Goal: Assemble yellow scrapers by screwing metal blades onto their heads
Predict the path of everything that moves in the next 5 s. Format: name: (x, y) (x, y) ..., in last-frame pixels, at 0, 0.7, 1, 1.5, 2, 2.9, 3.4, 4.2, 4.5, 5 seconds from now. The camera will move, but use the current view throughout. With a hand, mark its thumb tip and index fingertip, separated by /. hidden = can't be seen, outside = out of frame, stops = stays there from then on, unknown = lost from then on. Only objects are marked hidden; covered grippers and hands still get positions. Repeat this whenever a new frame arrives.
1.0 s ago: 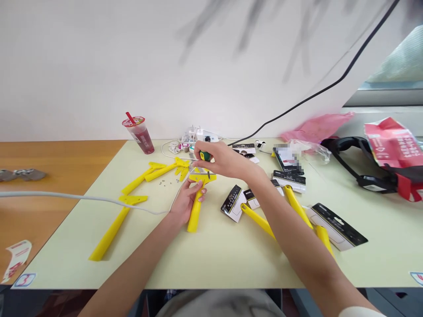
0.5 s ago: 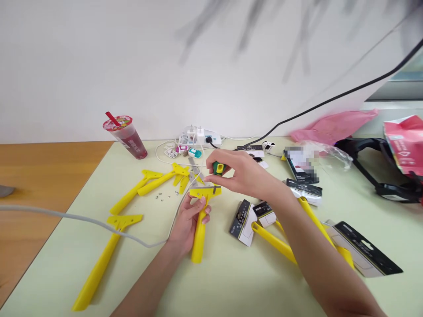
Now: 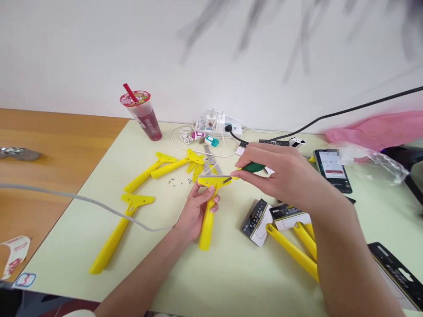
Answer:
green and yellow screwdriver: (250, 168) (242, 170) (243, 171) (237, 170) (240, 168) (236, 169) (235, 168) (230, 166) (226, 166) (247, 153)
right hand: (237, 170)/(243, 173) (231, 174)/(233, 168) (233, 176)/(230, 174) (232, 176)/(228, 174) (234, 175)/(231, 170) (234, 178)/(226, 173) (223, 178)/(224, 167) (223, 179)/(215, 162) (219, 179)/(212, 160) (230, 165)/(234, 138)

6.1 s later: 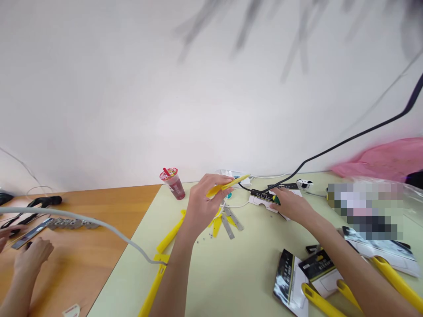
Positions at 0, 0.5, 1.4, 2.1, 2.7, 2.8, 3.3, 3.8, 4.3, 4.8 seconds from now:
green and yellow screwdriver: (276, 200) (272, 201) (272, 209) (280, 199) (295, 196) (305, 196) (404, 254) (361, 313) outside outside
yellow scraper: (221, 188) (234, 183) (232, 192) (244, 209) (259, 234) (270, 240) hidden outside outside outside
black and white packaging card: (262, 199) (257, 202) (242, 202) (241, 183) (253, 202) (263, 205) (293, 266) outside (295, 284) (311, 275)
yellow scraper in card sleeve: (317, 300) (317, 300) (317, 300) (317, 300) (317, 300) (317, 300) (317, 300) (317, 300) outside outside
left hand: (233, 188)/(234, 183) (230, 191)/(228, 195) (218, 175)/(206, 178) (237, 189)/(233, 189) (249, 196)/(239, 190) (257, 204)/(240, 185) (307, 300)/(268, 238) outside/(246, 289) (301, 295)/(280, 265) (303, 283)/(292, 254)
right hand: (273, 202)/(270, 195) (274, 205)/(268, 205) (266, 212)/(260, 213) (265, 196)/(265, 196) (271, 199)/(273, 195) (276, 199)/(278, 195) (324, 255)/(327, 228) outside/(343, 302) outside/(356, 314) outside/(383, 311)

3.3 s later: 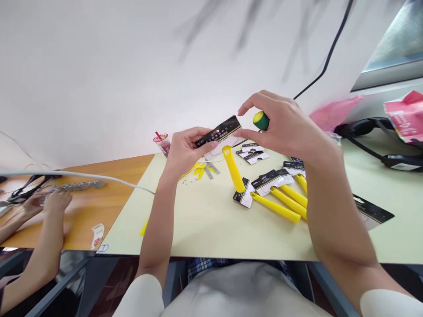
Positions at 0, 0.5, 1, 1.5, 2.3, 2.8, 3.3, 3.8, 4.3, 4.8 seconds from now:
green and yellow screwdriver: (261, 121) (270, 185) (281, 201) (294, 189) (233, 185) (231, 156) (230, 156) (229, 157) (247, 163) (251, 168)
yellow scraper: (231, 164) (243, 216) (262, 211) (270, 209) (271, 215) stops
yellow scraper: (145, 227) (145, 227) (145, 227) (145, 227) (169, 207) (214, 194) (207, 191) (203, 192) (206, 197) (213, 198)
black and white packaging card: (220, 135) (217, 176) (244, 188) (256, 184) (252, 186) stops
yellow scraper in card sleeve: (267, 203) (267, 203) (281, 204) (290, 205) stops
left hand: (224, 145)/(215, 135) (214, 185)/(209, 176) (247, 191)/(239, 184) (251, 189)/(248, 178) (171, 206)/(175, 204) (219, 175)/(224, 179) (213, 176)/(216, 177) (212, 176)/(212, 176) (217, 178)/(218, 180) (222, 180)/(221, 180)
right hand: (235, 131)/(239, 121) (257, 190)/(265, 185) (272, 201)/(279, 202) (283, 188)/(284, 187) (225, 191)/(228, 184) (224, 149)/(231, 157) (208, 163)/(210, 159) (220, 166)/(225, 162) (231, 175)/(238, 167) (234, 172)/(247, 173)

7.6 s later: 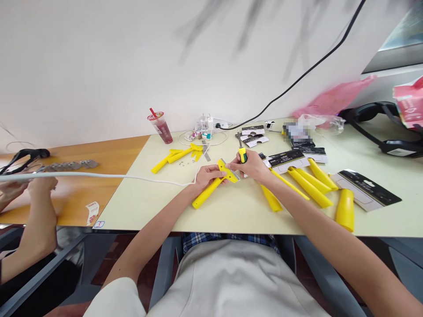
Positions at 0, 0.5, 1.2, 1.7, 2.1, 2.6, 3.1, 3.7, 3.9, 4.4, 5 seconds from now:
green and yellow screwdriver: (243, 154) (243, 154) (241, 152) (207, 158) (207, 158) (232, 136) (233, 145) (231, 150) stops
yellow scraper: (211, 188) (212, 189) (204, 174) (172, 160) (175, 161) (196, 172) (206, 178) stops
metal scraper blade: (232, 169) (232, 170) hidden hidden hidden hidden (216, 158) hidden hidden hidden hidden
yellow clamp plate: (227, 172) (228, 173) (209, 155) (164, 141) (169, 141) (199, 153) (214, 162) stops
left hand: (228, 174)/(226, 171) (228, 175)/(228, 172) (208, 155)/(206, 156) (163, 144)/(164, 144) (168, 144)/(169, 144) (198, 153)/(197, 154) (213, 165)/(213, 164) (213, 165)/(213, 164) (214, 164)/(213, 164) (216, 163)/(215, 163) (218, 165)/(214, 163)
right hand: (223, 166)/(240, 161) (223, 166)/(241, 160) (228, 151)/(243, 160) (203, 162)/(210, 162) (202, 163)/(209, 162) (226, 145)/(235, 143) (230, 153)/(233, 148) (230, 160)/(233, 156) stops

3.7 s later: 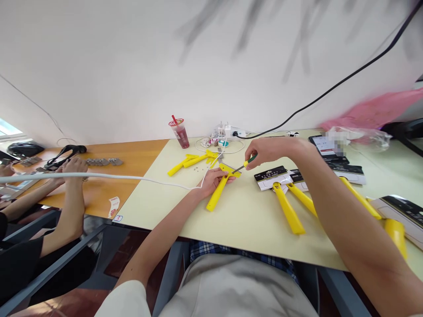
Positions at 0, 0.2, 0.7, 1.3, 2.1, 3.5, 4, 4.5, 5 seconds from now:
green and yellow screwdriver: (249, 160) (250, 161) (249, 162) (249, 163) (249, 163) (233, 159) (251, 154) (247, 157) (249, 154)
right hand: (247, 170)/(251, 166) (247, 172)/(253, 167) (248, 173)/(253, 168) (247, 174)/(252, 169) (245, 173)/(252, 170) (233, 170)/(239, 163) (243, 161)/(255, 160) (242, 167)/(253, 165) (241, 163)/(253, 161)

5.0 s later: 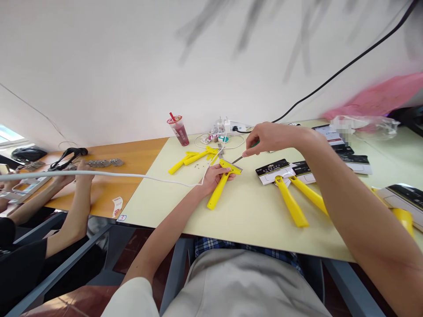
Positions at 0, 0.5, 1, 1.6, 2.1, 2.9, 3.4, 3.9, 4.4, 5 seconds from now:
green and yellow screwdriver: (250, 148) (243, 150) (244, 150) (245, 150) (245, 150) (246, 149) (253, 140) (269, 136) (269, 137) (261, 136)
left hand: (232, 169)/(230, 167) (236, 173)/(234, 171) (236, 173)/(234, 172) (236, 174)/(235, 171) (235, 174)/(235, 172) (229, 166)/(236, 170) (228, 166)/(234, 169) (226, 165)/(233, 167) stops
right hand: (241, 158)/(253, 155) (236, 159)/(248, 158) (238, 160)/(250, 159) (238, 159)/(250, 159) (238, 160)/(249, 158) (241, 158)/(250, 158) (246, 149)/(254, 148) (266, 143)/(266, 140) (268, 145)/(267, 142) (255, 145)/(259, 143)

